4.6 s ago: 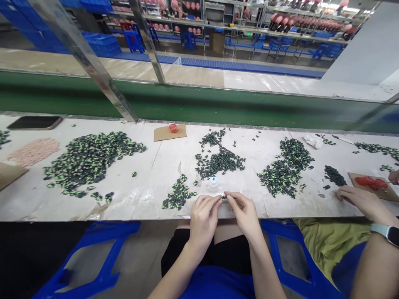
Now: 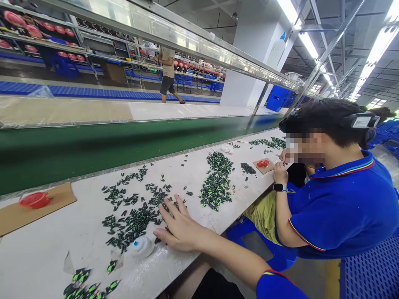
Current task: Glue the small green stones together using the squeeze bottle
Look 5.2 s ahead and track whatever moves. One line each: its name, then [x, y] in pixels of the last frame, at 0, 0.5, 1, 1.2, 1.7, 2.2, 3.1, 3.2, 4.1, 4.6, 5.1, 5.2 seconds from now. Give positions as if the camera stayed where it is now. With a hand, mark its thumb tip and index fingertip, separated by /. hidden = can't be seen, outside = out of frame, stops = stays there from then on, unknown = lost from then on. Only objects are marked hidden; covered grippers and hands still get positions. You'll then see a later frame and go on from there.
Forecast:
small glue squeeze bottle with blue tip: [142, 248] [142, 248] [142, 248] [142, 248] [167, 234] [192, 223] [170, 235] [170, 235] [166, 237] [163, 238] [188, 205] [189, 201]
right hand: [150, 236]/[155, 207] [163, 258]/[163, 232] [130, 296]/[145, 237] [133, 265]/[145, 227] [161, 248]/[171, 235] [199, 213]/[194, 215] [167, 232]/[174, 233] [166, 232]/[174, 233] [166, 232]/[174, 236] [166, 231]/[174, 235] [195, 202]/[202, 198] [193, 200]/[205, 192]

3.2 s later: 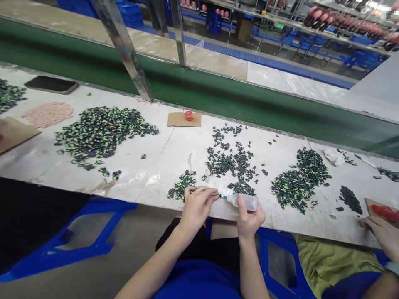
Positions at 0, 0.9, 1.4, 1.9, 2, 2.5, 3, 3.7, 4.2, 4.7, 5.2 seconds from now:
small glue squeeze bottle with blue tip: [244, 201] [244, 201] [244, 200] [278, 194] [279, 191] [273, 187] stops
small black and bright green stone: [219, 195] [219, 196] [219, 195] [219, 196] [219, 197] [220, 198] [225, 197] [224, 200] [226, 203] [225, 208] [257, 205]
tiny dark green stone: hidden hidden hidden hidden hidden hidden [256, 196] [227, 200] [229, 203] [227, 208] [259, 205]
left hand: [215, 194]/[218, 194] [214, 193]/[218, 195] [214, 194]/[218, 196] [214, 195]/[219, 194] [214, 195]/[220, 195] [215, 197]/[219, 199] [220, 196]/[224, 198] [219, 197]/[227, 200] [220, 200]/[227, 204] [218, 203]/[227, 207] [217, 197]/[221, 187]
right hand: [239, 195]/[240, 199] [238, 195]/[238, 201] [239, 194]/[239, 201] [272, 193]/[277, 194] [271, 189]/[283, 191] [264, 197]/[262, 197] [259, 196]/[252, 196] [229, 201]/[228, 193] [230, 207]/[230, 197] [225, 210]/[231, 203] [260, 208]/[259, 205]

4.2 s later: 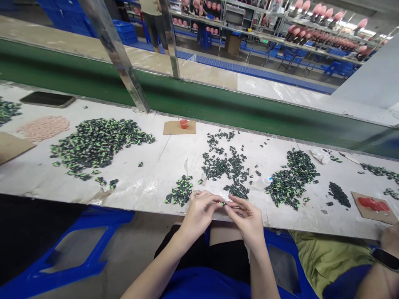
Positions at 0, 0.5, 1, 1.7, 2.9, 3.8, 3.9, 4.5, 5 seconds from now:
small glue squeeze bottle with blue tip: [263, 183] [263, 183] [263, 183] [268, 187] [241, 198] [240, 198] [241, 198] [240, 199] [269, 195]
small black and bright green stone: [223, 203] [221, 208] [252, 204] hidden hidden hidden hidden hidden hidden
tiny dark green stone: [225, 203] [223, 208] [254, 204] hidden hidden hidden hidden hidden hidden
left hand: [217, 201]/[224, 204] [214, 204]/[223, 208] [214, 198]/[217, 189] [211, 190]/[214, 192] [212, 196]/[215, 195] stops
right hand: [226, 207]/[226, 197] [222, 211]/[227, 203] [254, 206]/[254, 204] [257, 186]/[267, 186] [238, 192]/[237, 197] [237, 192]/[237, 196] [238, 193]/[237, 196] [237, 193]/[236, 199] [265, 195]/[272, 196]

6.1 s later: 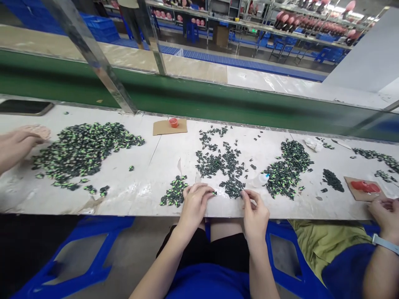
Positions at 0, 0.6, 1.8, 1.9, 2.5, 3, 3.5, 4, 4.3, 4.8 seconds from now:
small glue squeeze bottle with blue tip: [260, 180] [260, 180] [260, 180] [260, 180] [260, 180] [266, 185] [251, 199] [234, 195] stops
small black and bright green stone: [214, 193] [217, 196] [217, 205] [219, 208] hidden hidden hidden hidden hidden hidden
tiny dark green stone: [243, 191] [219, 195] [219, 204] [221, 208] hidden hidden hidden hidden hidden hidden
left hand: [209, 192]/[215, 193] [211, 194]/[218, 194] [212, 205]/[219, 205] [215, 208]/[220, 207] [191, 190]/[198, 191] [203, 193]/[207, 195] [208, 199]/[212, 195] stops
right hand: [244, 193]/[241, 192] [221, 197]/[218, 195] [219, 208]/[220, 199] [220, 209]/[219, 202] [284, 185]/[281, 182] [256, 185]/[266, 183] [250, 196]/[247, 196] [230, 191]/[231, 194] stops

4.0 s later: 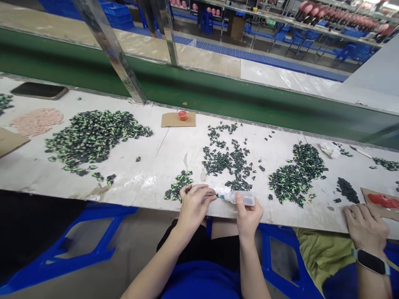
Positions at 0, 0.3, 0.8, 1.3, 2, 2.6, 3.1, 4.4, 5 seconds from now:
small glue squeeze bottle with blue tip: [241, 198] [240, 197] [240, 197] [241, 198] [241, 197] [223, 180] [215, 179] stops
right hand: [237, 193]/[237, 196] [236, 193]/[236, 195] [236, 192]/[236, 196] [237, 193]/[237, 196] [237, 193]/[238, 195] [213, 181]/[224, 171] [252, 197]/[253, 198] [231, 207]/[233, 206] [238, 210]/[235, 204]

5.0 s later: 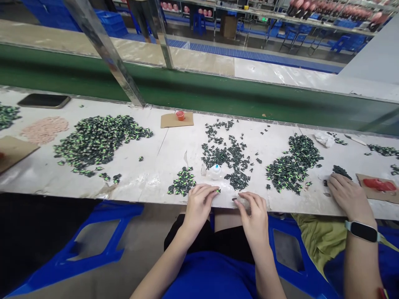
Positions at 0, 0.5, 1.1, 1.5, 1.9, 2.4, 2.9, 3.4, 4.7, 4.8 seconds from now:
small glue squeeze bottle with blue tip: [214, 172] [214, 172] [214, 172] [214, 172] [214, 172] [214, 172] [214, 172] [214, 172] [247, 182] [254, 185]
small black and bright green stone: [219, 190] [222, 192] [222, 194] [223, 193] [222, 195] [223, 195] [225, 195] [231, 200] hidden hidden
tiny dark green stone: [234, 199] [234, 193] [226, 195] [225, 194] [224, 195] [225, 195] [226, 196] [233, 200] hidden hidden
left hand: [215, 191]/[220, 189] [218, 191]/[224, 190] [218, 193]/[223, 192] [219, 194]/[223, 193] [219, 194]/[225, 195] [221, 195]/[227, 196] [222, 197]/[227, 196] [225, 202]/[229, 191] [201, 181]/[210, 181] [208, 184]/[214, 183]
right hand: [237, 199]/[235, 195] [236, 194]/[233, 195] [224, 199]/[227, 198] [227, 195]/[228, 193] [224, 197]/[227, 194] [224, 199]/[226, 192] [225, 201]/[230, 195] [235, 203]/[233, 198] [240, 187]/[247, 180] [250, 189]/[253, 182]

